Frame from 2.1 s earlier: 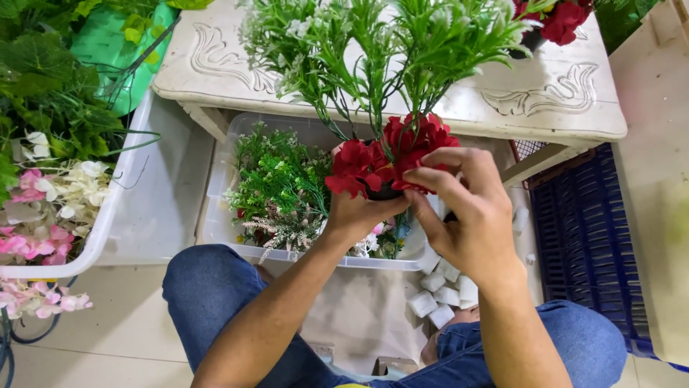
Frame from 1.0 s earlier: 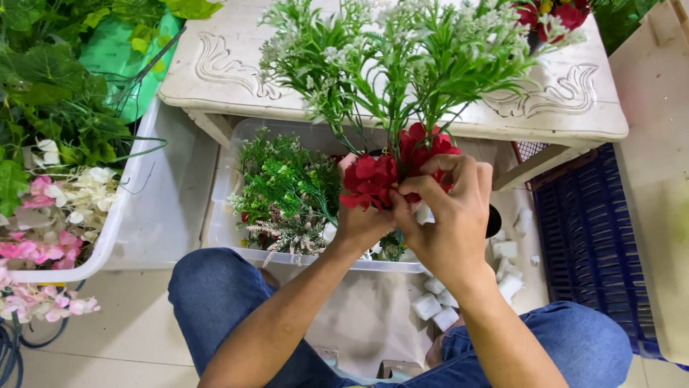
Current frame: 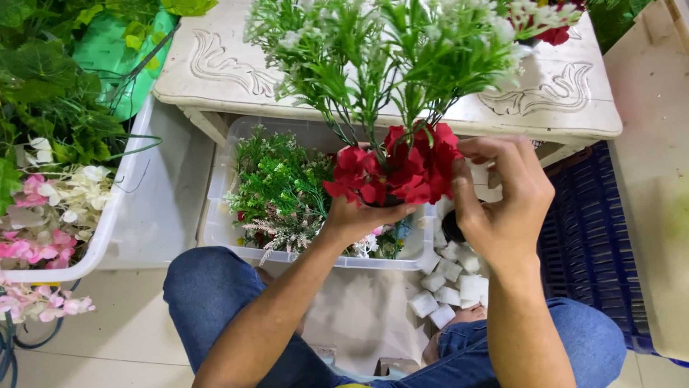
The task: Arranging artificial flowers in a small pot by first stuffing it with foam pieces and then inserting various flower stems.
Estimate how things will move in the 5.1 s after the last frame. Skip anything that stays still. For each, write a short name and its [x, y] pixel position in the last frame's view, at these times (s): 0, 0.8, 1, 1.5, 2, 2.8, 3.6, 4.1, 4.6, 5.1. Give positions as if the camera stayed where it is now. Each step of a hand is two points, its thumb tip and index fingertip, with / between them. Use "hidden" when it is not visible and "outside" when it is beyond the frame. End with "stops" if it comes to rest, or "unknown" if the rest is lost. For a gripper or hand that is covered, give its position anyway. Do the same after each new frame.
left hand: [408, 209]/[394, 163] [386, 222]/[385, 167] [388, 219]/[391, 173] [404, 217]/[390, 154] [405, 201]/[369, 155] [401, 210]/[359, 158] [409, 206]/[369, 156] [407, 202]/[385, 162] [359, 165]/[374, 155] [386, 211]/[379, 147]
right hand: [462, 173]/[466, 149] [419, 211]/[420, 179] [453, 180]/[458, 163] [431, 193]/[428, 170] [407, 191]/[410, 168] [403, 195]/[399, 184] [413, 172]/[408, 171] [410, 186]/[403, 182] [443, 171]/[434, 162] [428, 187]/[425, 162]

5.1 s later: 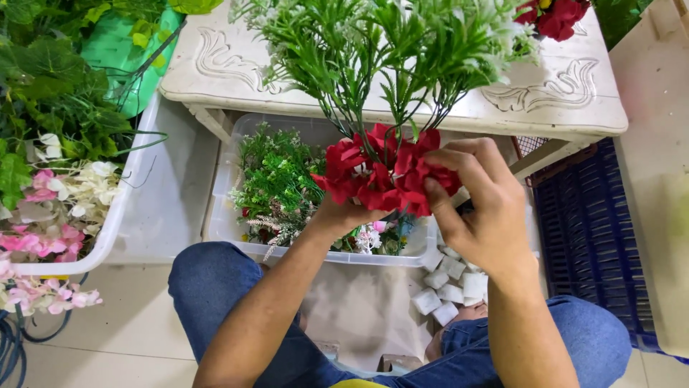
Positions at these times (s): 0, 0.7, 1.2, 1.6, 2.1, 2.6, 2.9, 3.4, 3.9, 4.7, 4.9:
small black pot with red flowers and tall green-white sprigs: [383, 144] [378, 144] [393, 142] [392, 145] [406, 148] [402, 145] [397, 143] [387, 138] [371, 138] stops
left hand: [389, 209]/[382, 145] [389, 210]/[382, 150] [405, 204]/[392, 158] [414, 202]/[383, 155] [415, 209]/[379, 156] [413, 204]/[374, 151] [416, 193]/[367, 145] [409, 201]/[398, 173] [395, 199]/[380, 181] [340, 169]/[350, 153] [339, 162]/[351, 144]
right hand: [431, 185]/[429, 160] [441, 178]/[449, 161] [419, 195]/[423, 178] [409, 190]/[412, 161] [413, 183]/[405, 175] [423, 167]/[429, 172] [417, 176]/[418, 165] [439, 174]/[440, 163] [413, 188]/[415, 174] [405, 209]/[420, 158] [377, 223]/[390, 152]

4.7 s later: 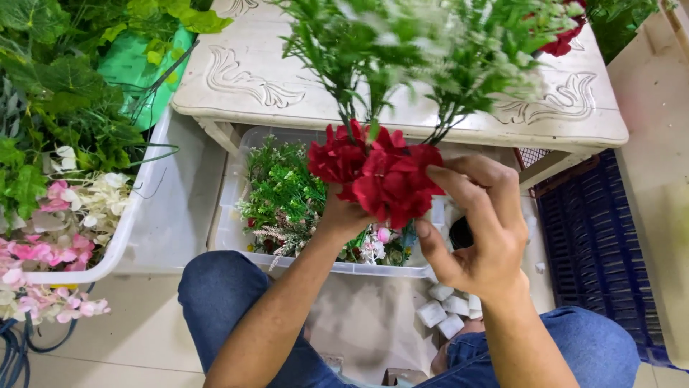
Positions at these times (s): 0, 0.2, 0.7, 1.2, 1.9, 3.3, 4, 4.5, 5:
small black pot with red flowers and tall green-white sprigs: [379, 149] [383, 147] [372, 141] [382, 146] [391, 152] [402, 160] [397, 163] [391, 155] [389, 138]
left hand: [351, 181]/[360, 166] [349, 175]/[361, 157] [366, 174]/[365, 142] [394, 192]/[377, 156] [349, 216]/[337, 191] [368, 209]/[355, 177] [385, 208]/[369, 173] [413, 199]/[395, 169] [404, 190]/[395, 173]
right hand: [417, 220]/[431, 171] [389, 233]/[402, 165] [373, 238]/[378, 175] [372, 243]/[367, 181] [365, 242]/[354, 190] [357, 218]/[362, 179] [373, 221]/[371, 187] [385, 220]/[382, 194] [431, 195]/[432, 160]

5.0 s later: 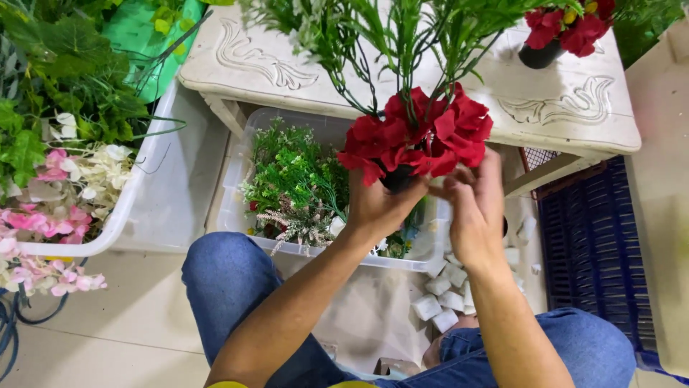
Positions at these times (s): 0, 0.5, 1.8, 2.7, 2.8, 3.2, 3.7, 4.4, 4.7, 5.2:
small black pot with red flowers and tall green-white sprigs: [411, 119] [452, 113] [453, 119] [476, 126] [474, 123] [457, 121] [459, 118] [455, 112] [453, 108] [458, 106]
left hand: [422, 175]/[416, 156] [433, 196]/[403, 129] [420, 140]/[417, 121] [474, 198]/[465, 176] [475, 196]/[467, 177] [459, 181]/[453, 156] [460, 181]/[456, 154] [454, 183]/[446, 161] [458, 185]/[453, 156] [456, 193]/[436, 143]
right hand: [450, 181]/[454, 145] [414, 186]/[429, 157] [414, 182]/[426, 166] [428, 180]/[433, 167] [428, 181]/[431, 168] [424, 185]/[428, 176] [414, 173]/[424, 162] [414, 177]/[455, 146] [412, 179]/[467, 140] [422, 178]/[479, 126]

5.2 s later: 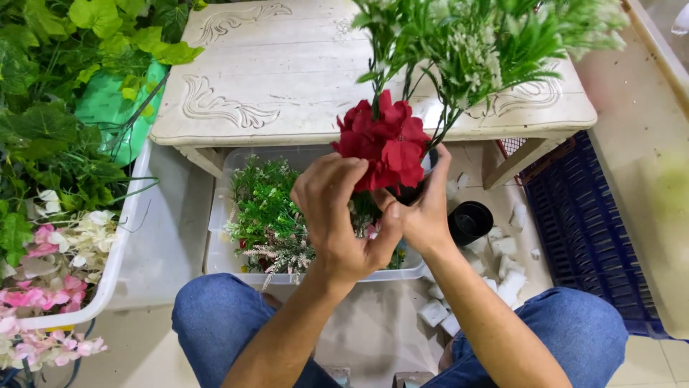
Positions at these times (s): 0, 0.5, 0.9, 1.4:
small black pot with red flowers and tall green-white sprigs: [398, 123] [399, 135] [376, 133] [368, 143]
left hand: [399, 204]/[369, 163] [380, 188]/[349, 149] [378, 173]/[361, 135] [360, 180]/[364, 154]
right hand: [378, 194]/[424, 137] [366, 183]/[445, 137] [357, 199]/[405, 157] [353, 204]/[386, 176]

